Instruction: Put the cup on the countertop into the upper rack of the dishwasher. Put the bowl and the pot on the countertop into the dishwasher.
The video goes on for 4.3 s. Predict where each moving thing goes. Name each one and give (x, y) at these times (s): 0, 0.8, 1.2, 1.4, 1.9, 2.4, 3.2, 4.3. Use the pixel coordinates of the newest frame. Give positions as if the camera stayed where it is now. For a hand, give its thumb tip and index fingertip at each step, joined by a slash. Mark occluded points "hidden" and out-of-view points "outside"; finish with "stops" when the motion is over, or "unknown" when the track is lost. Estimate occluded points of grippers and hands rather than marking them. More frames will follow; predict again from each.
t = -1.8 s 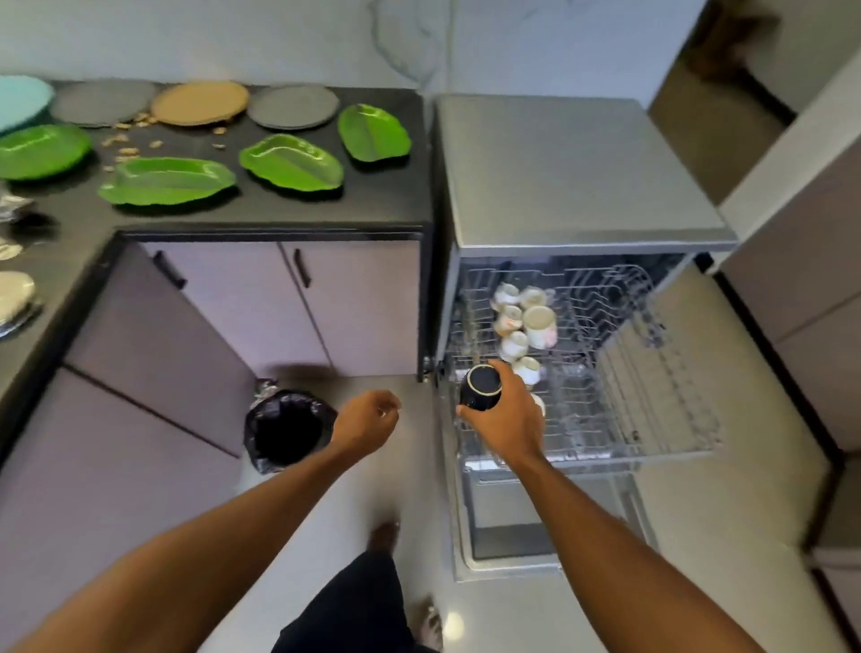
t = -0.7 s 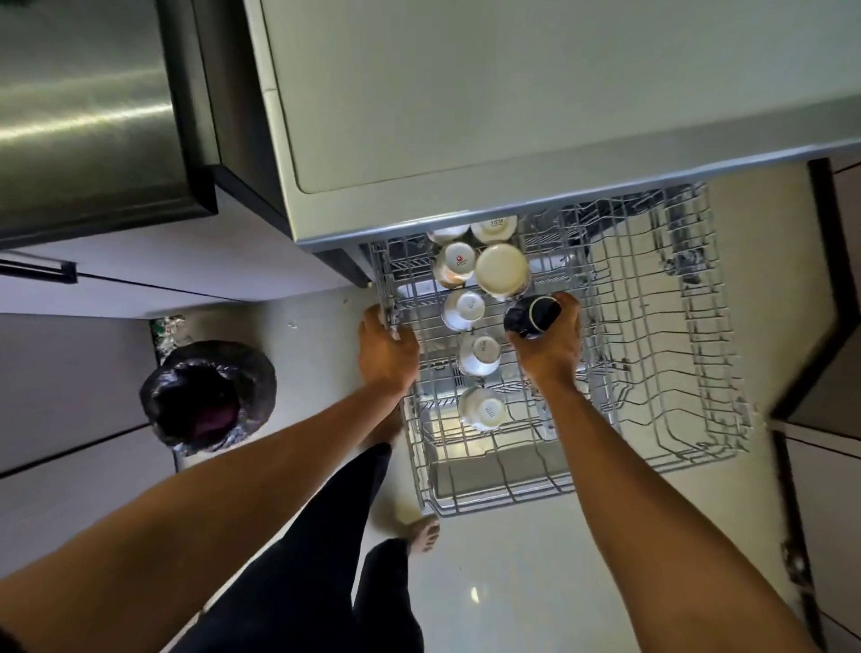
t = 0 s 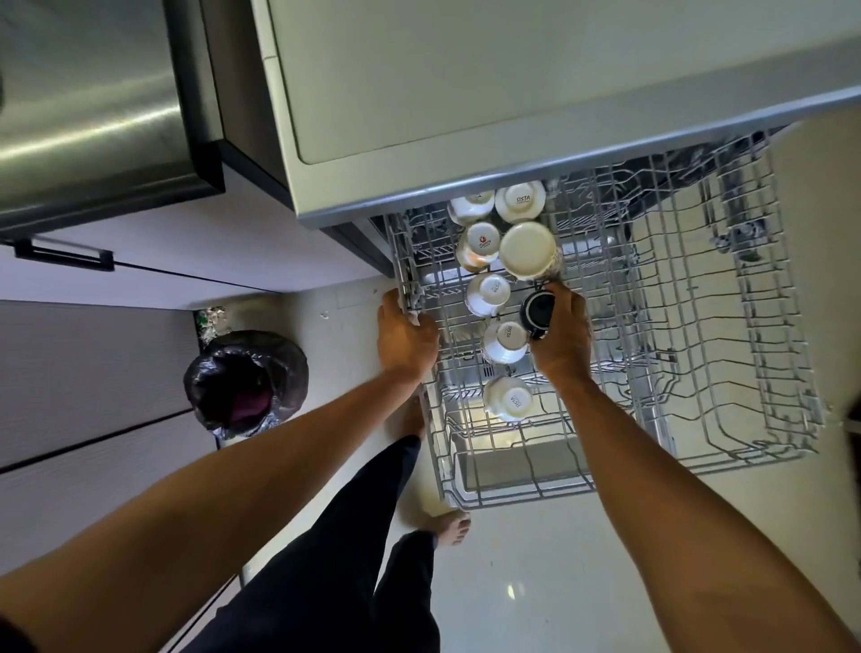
shallow steel bowl: outside outside outside outside outside outside outside (301, 535)
left hand: (419, 320)/(410, 302) (428, 321)/(410, 307) (324, 390)/(325, 369) (206, 448)/(208, 427) outside outside outside outside/(69, 627)
right hand: (534, 339)/(552, 289) (544, 382)/(550, 363) (465, 424)/(467, 401) (376, 455)/(366, 430) outside outside outside outside/(255, 564)

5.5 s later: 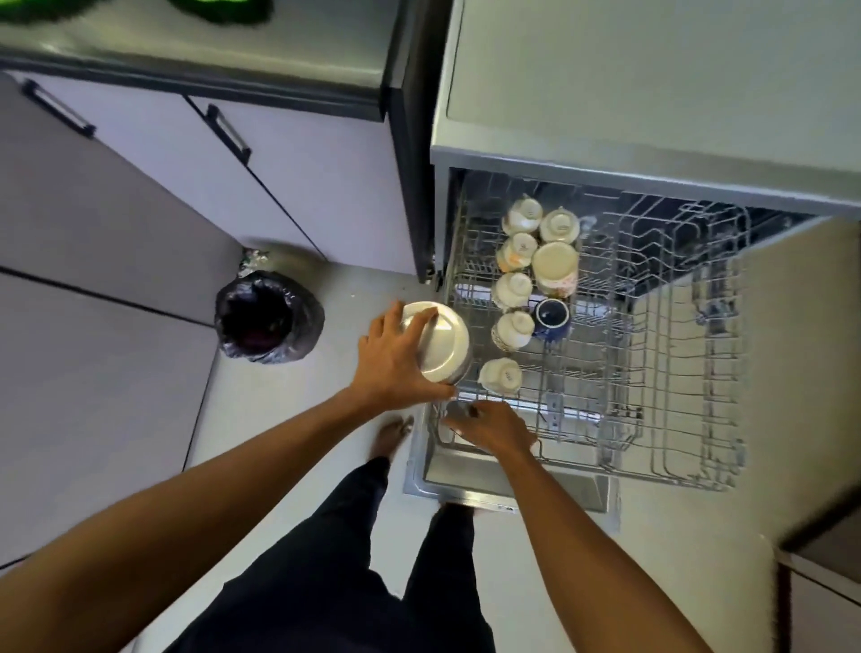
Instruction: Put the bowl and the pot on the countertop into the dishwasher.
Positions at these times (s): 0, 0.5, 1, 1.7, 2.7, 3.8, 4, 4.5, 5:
deep steel bowl: (435, 342) (486, 348) (553, 402) (569, 413) (562, 411) (561, 416) stops
shallow steel bowl: (461, 411) (460, 420) (461, 417) (461, 417) (493, 421) (502, 440) (503, 438) (494, 438) (494, 438)
left hand: (454, 391)/(431, 310) (509, 394)/(477, 319) (570, 457)/(559, 374) (580, 462)/(576, 386) (521, 431)/(507, 412) (523, 466)/(519, 429) (522, 464)/(516, 426) (496, 397)/(497, 394) (301, 365)/(308, 365)
right hand: (437, 410)/(463, 421) (444, 414)/(469, 397) (593, 421)/(582, 413) (587, 416)/(595, 410) (582, 416)/(601, 405) (579, 422)/(601, 401) (578, 424)/(601, 401) (589, 420)/(591, 408) (418, 364)/(411, 357)

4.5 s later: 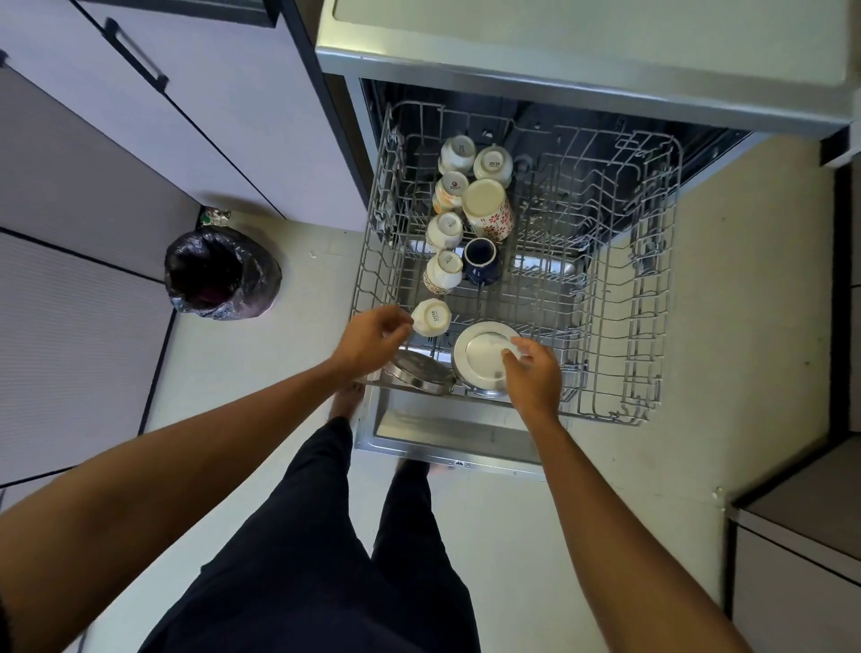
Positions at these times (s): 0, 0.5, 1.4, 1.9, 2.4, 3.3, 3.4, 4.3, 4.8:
blue frying pan: hidden hidden outside outside outside outside outside (252, 325) (462, 247)
left hand: (408, 328)/(412, 326) (191, 283)/(201, 284) outside outside outside outside outside (251, 296)/(262, 266) (387, 229)/(398, 220)
right hand: (506, 354)/(511, 343) (316, 285)/(309, 279) outside outside outside outside outside (267, 410)/(286, 418) (456, 329)/(461, 335)

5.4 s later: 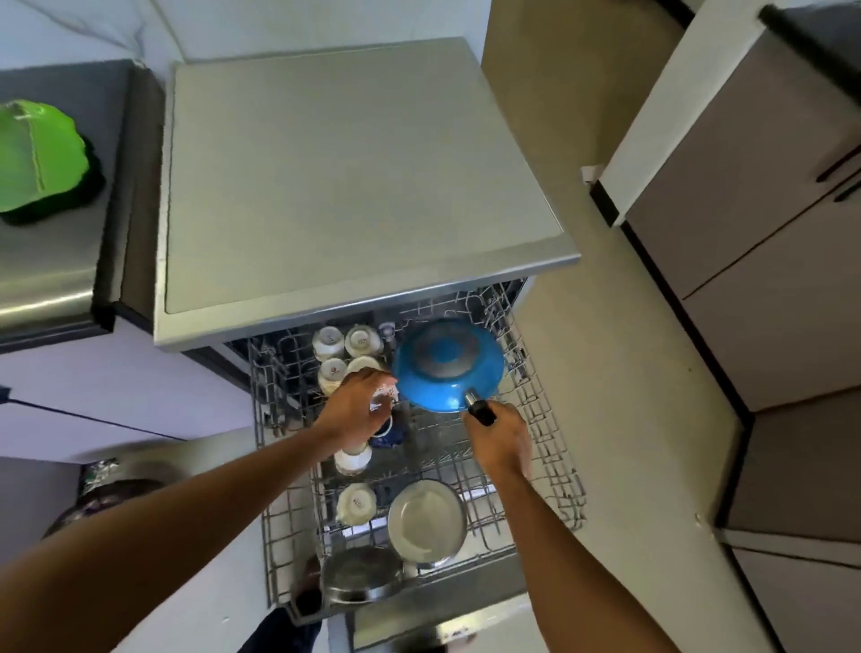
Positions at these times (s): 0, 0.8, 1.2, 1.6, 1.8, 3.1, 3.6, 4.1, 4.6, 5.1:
left hand: (385, 405)/(393, 382) (433, 383)/(430, 341) (439, 379)/(437, 339) (439, 390)/(439, 352) (437, 392)/(440, 349) (331, 405)/(342, 399) (12, 581)/(35, 562) outside outside outside
right hand: (465, 410)/(473, 415) (469, 385)/(476, 387) (465, 387)/(473, 388) (470, 389)/(475, 387) (472, 388)/(476, 382) (409, 450)/(418, 444) (181, 556)/(193, 540) outside outside outside

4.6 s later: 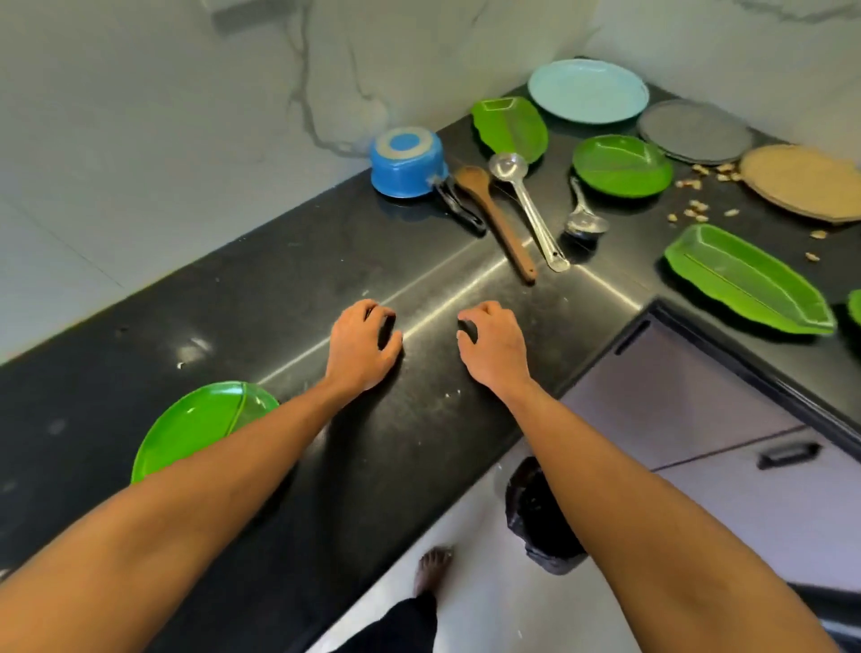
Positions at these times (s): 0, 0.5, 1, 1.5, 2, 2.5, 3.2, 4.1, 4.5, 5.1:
blue saucepan: (406, 160) (406, 160) (402, 174) (413, 184) (630, 323) outside outside outside outside outside
left hand: (397, 333)/(388, 320) (408, 274)/(396, 260) (409, 272)/(396, 257) (409, 273)/(396, 260) (505, 364)/(516, 355) outside outside outside outside outside
right hand: (461, 335)/(463, 321) (440, 234)/(454, 196) (425, 235)/(446, 219) (446, 240)/(453, 241) (664, 431)/(677, 431) outside outside outside outside outside

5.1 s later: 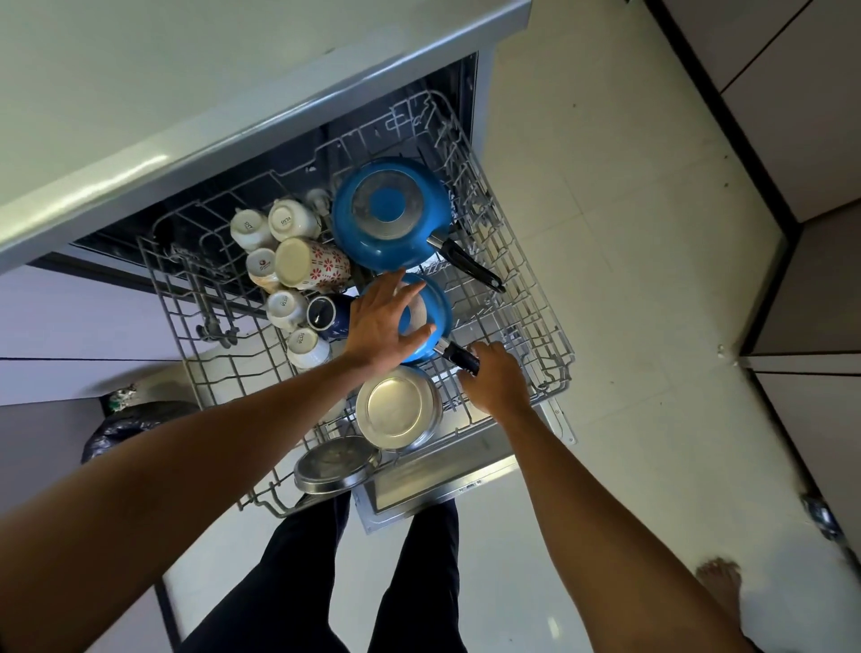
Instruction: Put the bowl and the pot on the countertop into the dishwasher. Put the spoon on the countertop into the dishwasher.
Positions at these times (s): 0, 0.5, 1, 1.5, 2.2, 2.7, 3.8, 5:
wooden spoon: outside outside outside outside outside outside outside (429, 309)
left hand: (433, 325)/(421, 284) (395, 339)/(394, 320) (176, 405)/(187, 399) outside outside outside outside (258, 248)/(276, 201)
right hand: (460, 372)/(472, 352) (466, 364)/(468, 354) (294, 355)/(294, 345) outside outside outside outside (398, 314)/(418, 310)

